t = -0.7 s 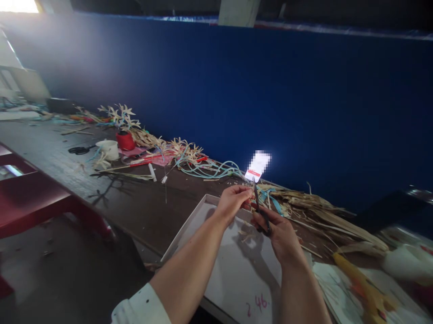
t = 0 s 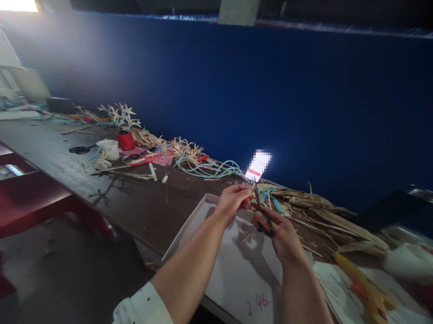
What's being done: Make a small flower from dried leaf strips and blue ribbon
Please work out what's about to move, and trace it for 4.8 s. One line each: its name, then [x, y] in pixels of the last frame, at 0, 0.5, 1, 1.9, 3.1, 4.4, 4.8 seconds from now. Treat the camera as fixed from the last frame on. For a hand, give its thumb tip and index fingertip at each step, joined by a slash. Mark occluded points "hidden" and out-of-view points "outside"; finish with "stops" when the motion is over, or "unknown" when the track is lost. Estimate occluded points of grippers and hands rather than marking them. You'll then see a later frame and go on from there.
black-handled scissors: [260, 208] [259, 209] [265, 205] [263, 206] [260, 214] [266, 191] [270, 195]
small dried leaf strip: [252, 197] [252, 195] [252, 191] [254, 195] [260, 195] [270, 177] [273, 178]
left hand: [253, 190]/[252, 191] [254, 189]/[252, 191] [251, 188]/[251, 189] [255, 189]/[253, 190] [261, 196]/[260, 195] [271, 177]/[270, 177] [273, 177]/[272, 176]
right hand: [256, 214]/[253, 206] [255, 213]/[253, 206] [261, 211]/[258, 203] [259, 211]/[256, 203] [249, 217]/[256, 210] [271, 198]/[261, 195] [276, 204]/[271, 197]

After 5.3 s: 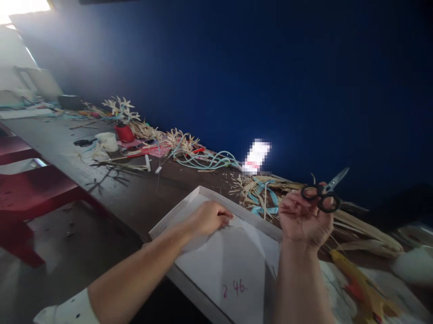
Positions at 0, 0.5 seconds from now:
left hand: [230, 217]/[233, 217] [231, 207]/[233, 208]

